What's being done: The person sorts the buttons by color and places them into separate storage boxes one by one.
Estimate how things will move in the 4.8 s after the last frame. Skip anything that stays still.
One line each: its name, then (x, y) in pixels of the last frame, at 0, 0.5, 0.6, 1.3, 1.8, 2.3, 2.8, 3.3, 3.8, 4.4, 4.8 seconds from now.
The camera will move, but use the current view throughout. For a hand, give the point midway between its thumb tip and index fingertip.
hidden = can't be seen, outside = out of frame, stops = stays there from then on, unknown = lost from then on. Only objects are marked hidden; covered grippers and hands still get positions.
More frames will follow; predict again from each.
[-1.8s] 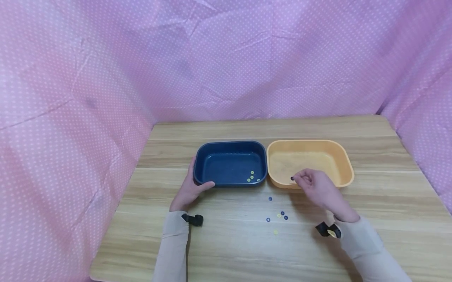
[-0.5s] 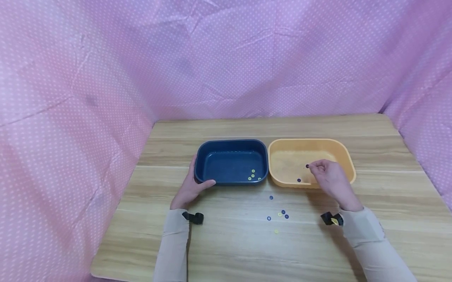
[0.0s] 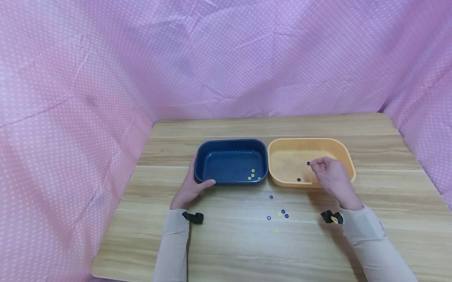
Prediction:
dark blue button: (309, 163) (308, 175) stops
dark blue button: (269, 218) (269, 218) (269, 218) (269, 218) (269, 218) hidden hidden hidden hidden (283, 179) (299, 159)
right hand: (313, 165) (314, 164) (314, 164) (303, 173) (282, 195) (267, 221) (272, 219) (277, 221) (276, 214) (285, 180) (302, 160)

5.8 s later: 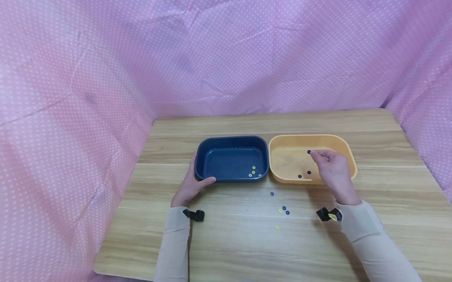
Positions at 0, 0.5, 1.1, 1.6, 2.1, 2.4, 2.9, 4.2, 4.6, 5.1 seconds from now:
dark blue button: (309, 152) (301, 168) stops
dark blue button: (272, 193) (272, 193) (272, 193) hidden hidden hidden hidden hidden (267, 193) (283, 168)
right hand: (313, 153) (314, 152) (295, 164) (271, 197) (275, 202) (275, 202) (275, 201) (275, 202) (269, 196) (284, 170)

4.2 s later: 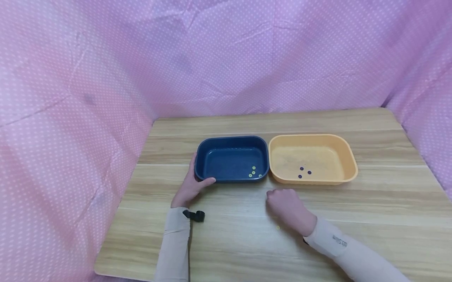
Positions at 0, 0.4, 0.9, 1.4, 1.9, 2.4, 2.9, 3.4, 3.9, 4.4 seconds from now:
dark blue button: hidden (268, 193) (283, 168) (293, 159) (299, 155) (294, 169) stops
right hand: (275, 203) (269, 196) (284, 171) (295, 162) (301, 157) (304, 155) (289, 177) (283, 213) stops

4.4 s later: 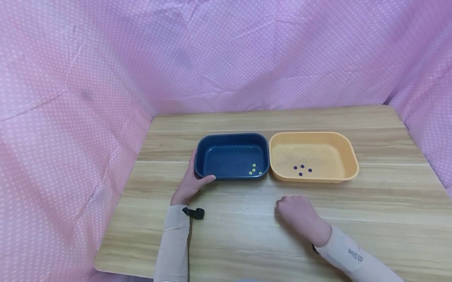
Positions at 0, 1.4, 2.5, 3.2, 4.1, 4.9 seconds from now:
dark blue button: (285, 207) (285, 207) hidden (281, 188) (309, 153) (310, 152)
right hand: (285, 212) (291, 209) (287, 209) (282, 192) (310, 156) (314, 154)

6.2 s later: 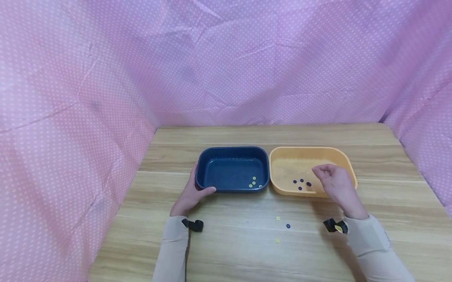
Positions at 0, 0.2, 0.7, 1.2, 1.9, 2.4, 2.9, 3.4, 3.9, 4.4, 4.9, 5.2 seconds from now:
dark blue button: (288, 226) (288, 226) (288, 226) (288, 226) (288, 226) (288, 226) hidden hidden hidden (288, 195) (301, 177) (311, 167)
right hand: (315, 169) (316, 169) (298, 211) (296, 226) (291, 229) (291, 230) (289, 224) (296, 223) (296, 222) (290, 200) (303, 181) (315, 174)

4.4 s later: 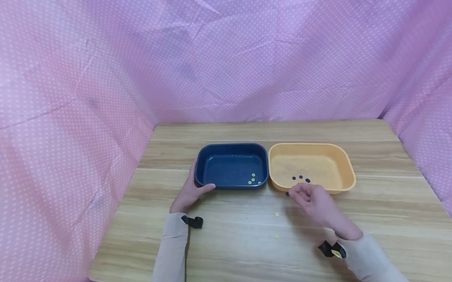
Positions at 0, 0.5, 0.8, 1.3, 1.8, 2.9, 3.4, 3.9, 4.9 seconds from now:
dark blue button: (287, 193) (300, 176) (311, 166) (317, 161) (299, 164) stops
yellow button: (277, 214) (277, 214) (277, 214) (277, 214) (277, 214) hidden hidden hidden (274, 188)
right hand: (290, 197) (302, 179) (315, 172) (322, 167) (323, 164) (283, 220) (283, 218) (284, 220) (275, 193)

